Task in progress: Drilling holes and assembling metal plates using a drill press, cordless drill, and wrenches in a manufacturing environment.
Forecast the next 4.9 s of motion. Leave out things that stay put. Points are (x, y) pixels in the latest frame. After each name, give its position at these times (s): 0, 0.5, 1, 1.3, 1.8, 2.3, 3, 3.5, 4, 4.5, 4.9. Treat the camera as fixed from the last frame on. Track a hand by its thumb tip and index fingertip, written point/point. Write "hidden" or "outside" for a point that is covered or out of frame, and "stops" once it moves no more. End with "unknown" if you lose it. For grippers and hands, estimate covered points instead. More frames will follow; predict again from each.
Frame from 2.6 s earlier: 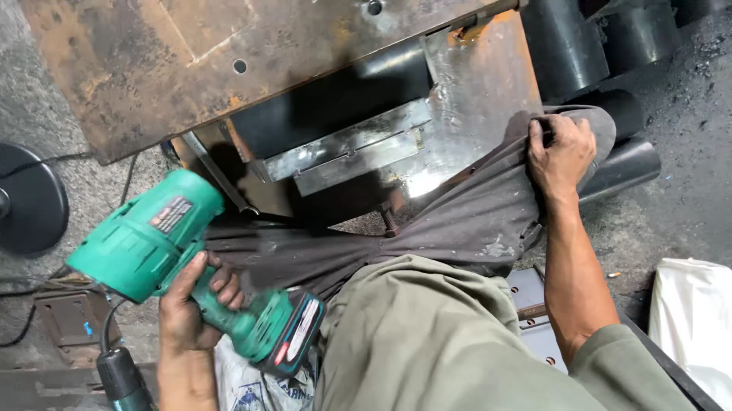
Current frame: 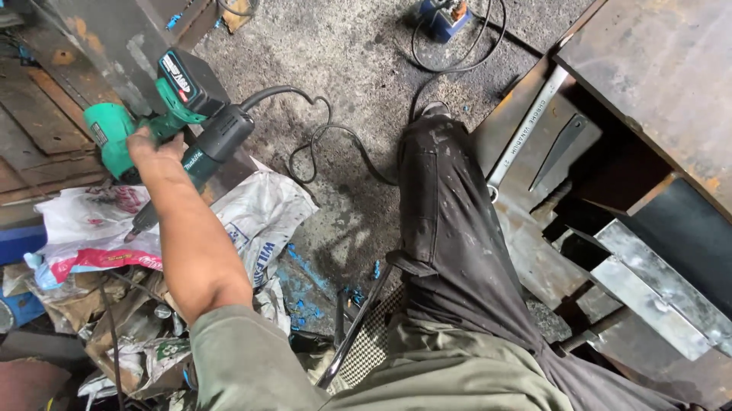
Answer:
green cordless impact driver: (149, 120) (162, 126) (162, 126) hidden hidden hidden hidden hidden hidden hidden hidden
large silver combination wrench: (527, 129) (527, 129) (512, 152) (684, 345) outside outside outside outside outside outside outside
left hand: (138, 121)/(148, 110) (482, 132)/(483, 99) (503, 133)/(498, 132) (613, 330)/(611, 318) (661, 388)/(679, 383) (622, 358)/(619, 349) (613, 348)/(614, 342) (608, 341)/(611, 332) (583, 320)/(587, 314) (611, 335)/(609, 329) (617, 338)/(613, 332)

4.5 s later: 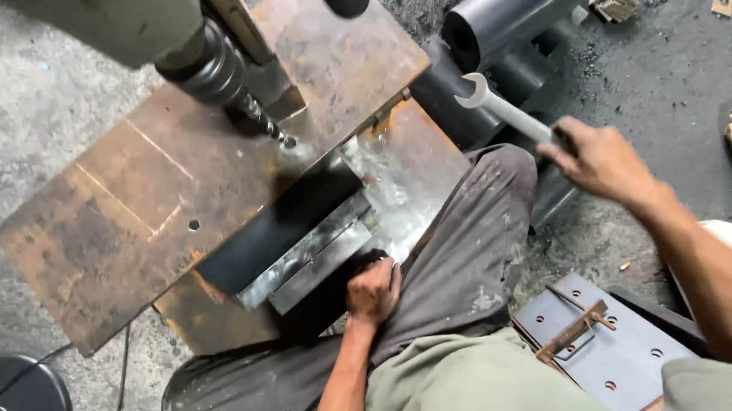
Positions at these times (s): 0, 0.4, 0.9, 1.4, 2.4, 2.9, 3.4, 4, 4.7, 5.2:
large silver combination wrench: (535, 129) (515, 94) (486, 103) (483, 105) (504, 112) (488, 66) (481, 87) (460, 119) (417, 140) (352, 91)
short dark clamp bolt: (392, 103) (394, 108) (391, 103) (387, 106) (387, 109) (388, 110) (383, 105) (381, 112) (368, 145) (382, 108)
left hand: (398, 268)/(391, 270) (398, 268)/(390, 272) (398, 263)/(391, 267) (395, 265)/(389, 263) (393, 264)/(385, 269) (391, 262)/(385, 266) (386, 260)/(381, 261) (386, 267)/(380, 267) (379, 164)/(371, 154) (387, 172)/(370, 155)
right hand: (541, 149)/(555, 139) (493, 104)/(510, 92) (475, 110)/(485, 103) (469, 106)/(479, 102) (507, 119)/(515, 118) (459, 73)/(487, 72) (455, 98)/(474, 95) (454, 124)/(469, 114) (428, 137)/(432, 132) (351, 66)/(345, 61)

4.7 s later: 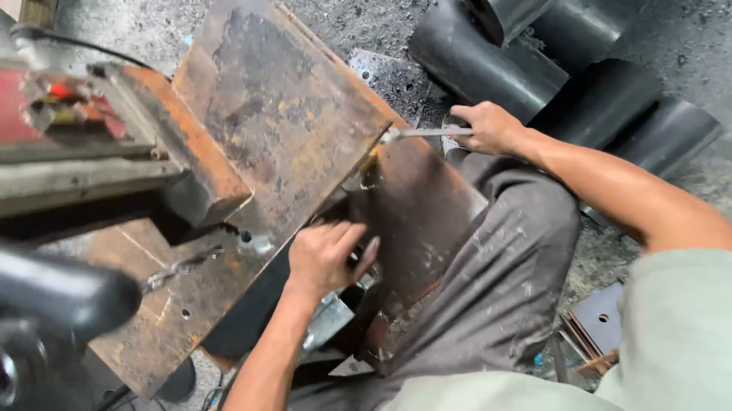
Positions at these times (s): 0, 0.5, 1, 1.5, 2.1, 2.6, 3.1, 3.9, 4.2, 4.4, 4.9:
large silver combination wrench: (440, 132) (356, 61) (524, 26) (429, 85) (494, 98) (463, 85) (414, 131) stops
short dark clamp bolt: (377, 148) (381, 133) (390, 99) (378, 112) (359, 109) (354, 122) (354, 122) (380, 117) (391, 79) (380, 99) (361, 110)
left hand: (371, 241)/(360, 232) (383, 246)/(362, 224) (387, 217)/(366, 203) (373, 201)/(353, 196) (368, 203)/(345, 203) (363, 211)/(341, 209) (345, 238)/(337, 231) (318, 295)/(307, 290) (318, 285)/(307, 280) stops
right hand: (454, 134)/(460, 124) (350, 30)/(340, 27) (575, 43)/(604, 36) (443, 84)/(441, 79) (518, 100)/(510, 83) (485, 110)/(487, 88) (404, 119)/(413, 99) (404, 76)/(399, 62) (407, 49)/(410, 64) (401, 70)/(396, 60) (392, 109)/(389, 90)

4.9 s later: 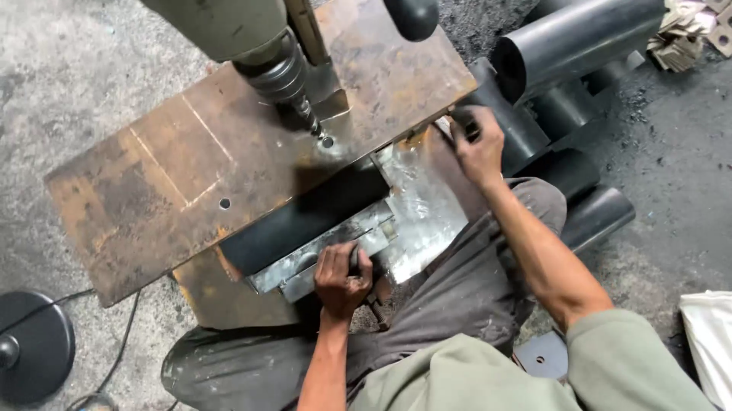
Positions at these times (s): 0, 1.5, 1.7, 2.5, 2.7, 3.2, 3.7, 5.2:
large silver combination wrench: (457, 143) (457, 143) (457, 143) (457, 143) (457, 143) (449, 138) (477, 150) (418, 280)
short dark clamp bolt: (430, 121) (411, 121) (411, 121) (414, 113) (415, 115) (416, 123) stops
long threaded clamp bolt: (376, 312) (376, 312) (376, 312) (376, 312) (369, 304) (359, 297) (359, 307) (327, 294)
left hand: (358, 249)/(352, 244) (354, 242)/(348, 235) (353, 247)/(347, 240) (353, 299)/(340, 304) (359, 298)/(358, 306) (368, 299)/(362, 298) (380, 307)/(383, 309) (339, 292)/(361, 284)

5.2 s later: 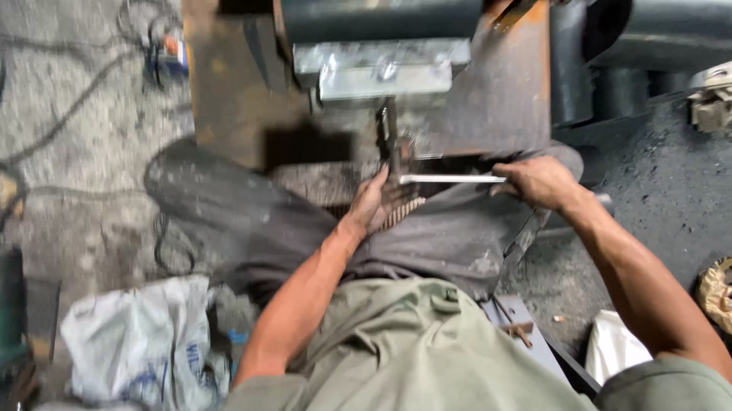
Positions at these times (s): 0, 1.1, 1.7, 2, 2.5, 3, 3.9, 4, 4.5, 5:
large silver combination wrench: (475, 179) (529, 216) (616, 279) (521, 301) (547, 219) (533, 175) (491, 170) (485, 171) (479, 178) (469, 285)
long threaded clamp bolt: (391, 146) (416, 161) (438, 173) (469, 178) (417, 187) (405, 149) (397, 149) (395, 149) (399, 150) (398, 165)
left hand: (384, 166)/(405, 171) (412, 192)/(405, 184) (432, 190)/(414, 175) (442, 183)/(420, 176) (411, 199)/(401, 175) (409, 200)/(410, 183) (410, 192)/(407, 183) (409, 193)/(407, 182) (412, 190)/(402, 174) (407, 192)/(408, 179)
right hand: (495, 193)/(499, 176) (594, 181)/(566, 193) (591, 188)/(571, 203) (384, 242)/(399, 225) (448, 181)/(440, 161) (658, 151)/(627, 166) (573, 137)/(565, 134) (565, 138)/(556, 136) (554, 150)/(546, 157) (501, 221)/(525, 227)

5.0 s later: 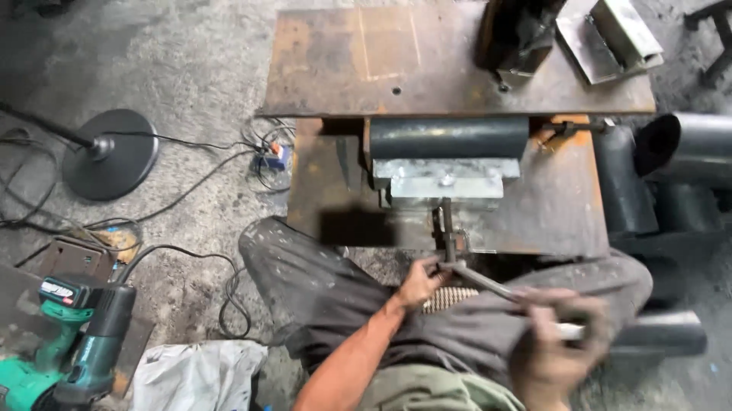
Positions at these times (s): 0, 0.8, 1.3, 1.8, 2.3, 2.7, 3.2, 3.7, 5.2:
large silver combination wrench: (503, 292) (486, 268) (565, 261) (539, 265) (524, 261) (505, 268) (477, 265) (521, 278) (521, 267)
long threaded clamp bolt: (448, 234) (481, 219) (461, 223) (451, 223) (450, 220) (446, 229) (448, 228) (466, 234) (466, 234)
left hand: (454, 268)/(455, 257) (445, 268)/(448, 252) (444, 271)/(444, 261) (449, 272)/(452, 261) (440, 259)/(448, 261) (440, 258)/(453, 260) (441, 254)/(459, 253) (434, 253)/(452, 258) (416, 241)/(438, 246)
right hand: (543, 290)/(568, 299) (464, 251)/(472, 258) (654, 235)/(626, 258) (614, 244)/(605, 264) (590, 241)/(583, 258) (554, 251)/(532, 254) (501, 250)/(487, 250) (552, 270)/(545, 273) (562, 252)/(546, 264)

